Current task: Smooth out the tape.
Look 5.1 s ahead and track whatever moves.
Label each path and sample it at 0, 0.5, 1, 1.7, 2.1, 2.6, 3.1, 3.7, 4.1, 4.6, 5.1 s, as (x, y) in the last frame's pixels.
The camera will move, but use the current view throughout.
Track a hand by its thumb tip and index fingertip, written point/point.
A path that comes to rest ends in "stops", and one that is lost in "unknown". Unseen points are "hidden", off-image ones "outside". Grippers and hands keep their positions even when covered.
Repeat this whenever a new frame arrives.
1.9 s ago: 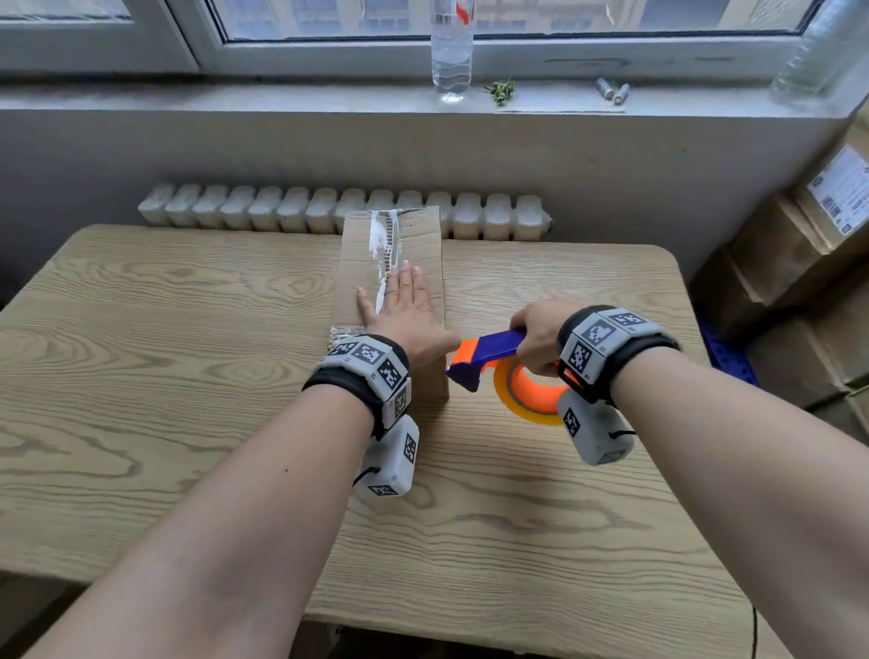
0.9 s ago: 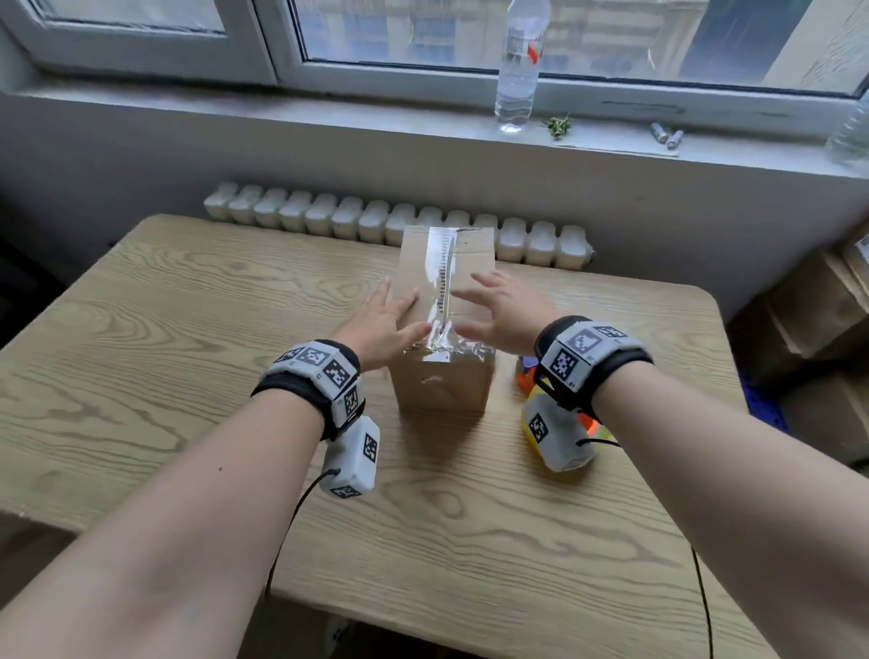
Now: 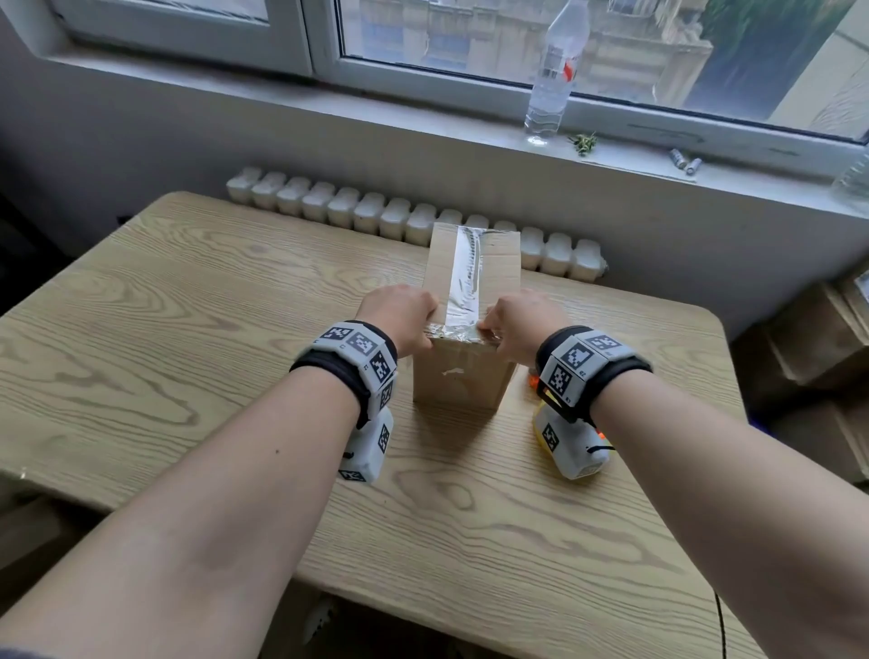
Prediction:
cardboard box: (467, 315) (467, 318) (469, 317) (469, 315) (469, 311) (479, 307) (473, 286) (397, 273) (382, 272) (393, 276) (435, 299)
left hand: (432, 340)/(427, 316) (391, 348)/(425, 310) (423, 344)/(427, 311) (419, 358)/(430, 306) (468, 318)/(463, 279) (501, 299)/(487, 264) (503, 321)/(491, 254) (364, 274)/(378, 241) (337, 265)/(269, 239) (348, 247)/(296, 215) (412, 291)/(409, 279)
right hand: (495, 337)/(486, 341) (542, 347)/(476, 322) (503, 348)/(482, 337) (500, 365)/(493, 303) (478, 327)/(494, 271) (513, 289)/(507, 261) (536, 252)/(528, 231) (470, 262)/(474, 274) (428, 245)/(439, 209) (427, 275)/(452, 232) (449, 307)/(469, 295)

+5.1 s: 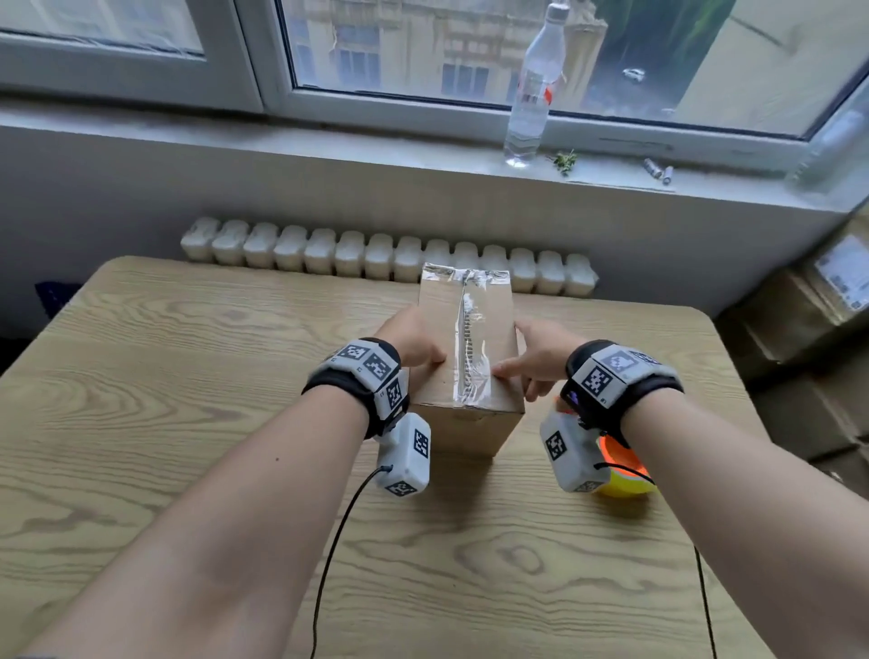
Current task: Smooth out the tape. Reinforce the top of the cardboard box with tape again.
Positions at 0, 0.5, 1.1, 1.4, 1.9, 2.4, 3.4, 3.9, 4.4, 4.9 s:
blue and orange tape dispenser with roll: (619, 462) (619, 462) (626, 443) (624, 442) (668, 391) (657, 365) (565, 378) (534, 411) (518, 409) (506, 405)
left hand: (445, 357)/(435, 340) (572, 339)/(576, 312) (587, 406)/(579, 383) (582, 399)/(581, 376) (574, 326)/(571, 314) (548, 308)/(556, 330) (440, 337)/(434, 347) (409, 379)/(391, 391) (410, 380)/(383, 400) (405, 382)/(381, 388)
right hand: (490, 371)/(502, 349) (648, 375)/(634, 356) (640, 434)/(622, 414) (635, 432)/(639, 423) (677, 386)/(668, 373) (668, 359)/(654, 319) (591, 380)/(542, 300) (525, 404)/(485, 338) (510, 398)/(467, 339) (495, 396)/(453, 343)

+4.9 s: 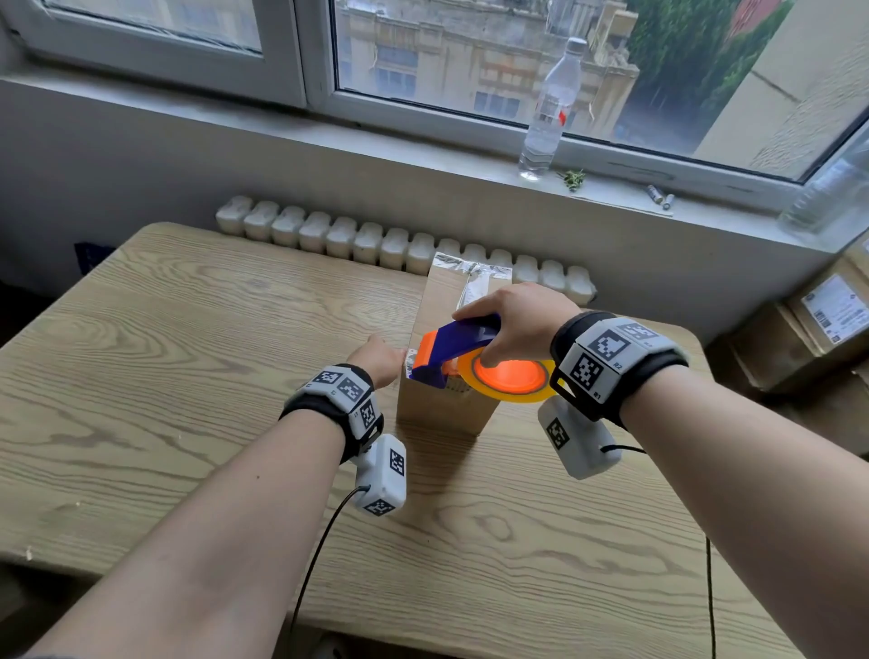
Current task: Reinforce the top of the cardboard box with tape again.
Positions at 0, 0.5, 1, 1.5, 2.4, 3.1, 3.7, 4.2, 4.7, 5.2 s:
cardboard box: (454, 347) (454, 347) (454, 347) (457, 345) (462, 343) (461, 345) (472, 339) (471, 341) stops
blue and orange tape dispenser with roll: (489, 360) (491, 358) (536, 365) (588, 377) (585, 379) (657, 394) (657, 395) (663, 401) (648, 412) (619, 411)
left hand: (405, 348)/(382, 355) (426, 345)/(409, 368) (416, 347)/(408, 374) (415, 347)/(408, 371) (472, 357)/(400, 317) (469, 363)/(399, 317) (535, 367)/(506, 321) (529, 366)/(508, 321) (538, 374)/(500, 320) (532, 382)/(497, 317)
right hand: (481, 356)/(450, 310) (481, 352)/(449, 308) (531, 368)/(485, 315) (581, 386)/(527, 328) (587, 394)/(532, 343) (651, 407)/(588, 350) (649, 409)/(607, 362) (669, 424)/(634, 384) (648, 422)/(621, 396) (621, 403)/(602, 397)

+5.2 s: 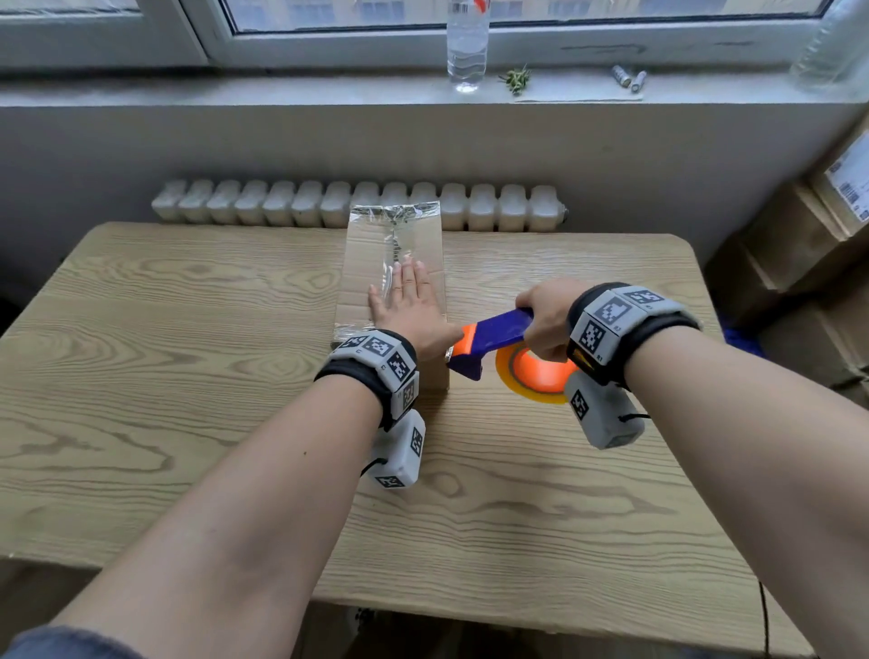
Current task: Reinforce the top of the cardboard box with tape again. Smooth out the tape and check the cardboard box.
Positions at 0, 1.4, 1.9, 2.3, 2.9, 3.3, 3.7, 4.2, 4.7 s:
blue and orange tape dispenser with roll: (519, 355) (483, 378) stops
left hand: (456, 330)/(415, 264) (378, 333)/(366, 282) (352, 344)/(364, 288) (338, 352)/(364, 281) (329, 359)/(364, 280) (345, 349)/(365, 275) (340, 340)/(368, 293) (372, 289)/(347, 216) (403, 258)/(370, 199)
right hand: (550, 340)/(532, 336) (374, 348)/(389, 299) (397, 351)/(394, 307) (428, 347)/(395, 309) (443, 351)/(394, 297) (434, 346)/(400, 304) (464, 308)/(415, 276) (389, 310)/(441, 297) (421, 267)/(450, 284)

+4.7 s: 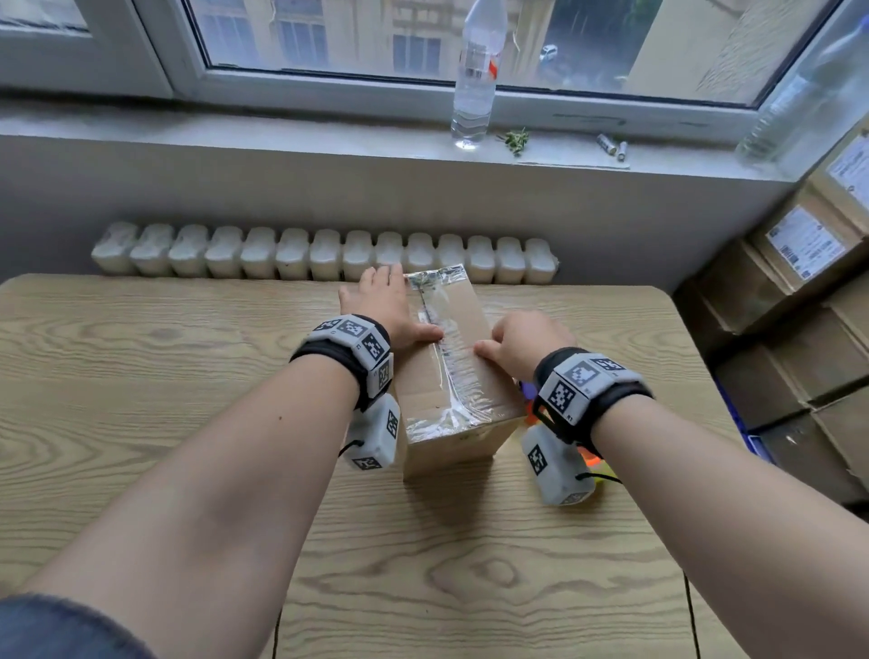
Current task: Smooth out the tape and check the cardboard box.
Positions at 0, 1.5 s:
cardboard box: (451, 370) (374, 299)
left hand: (442, 330)/(395, 263) (306, 292)/(297, 287)
right hand: (471, 343)/(500, 359) (447, 304)/(455, 311)

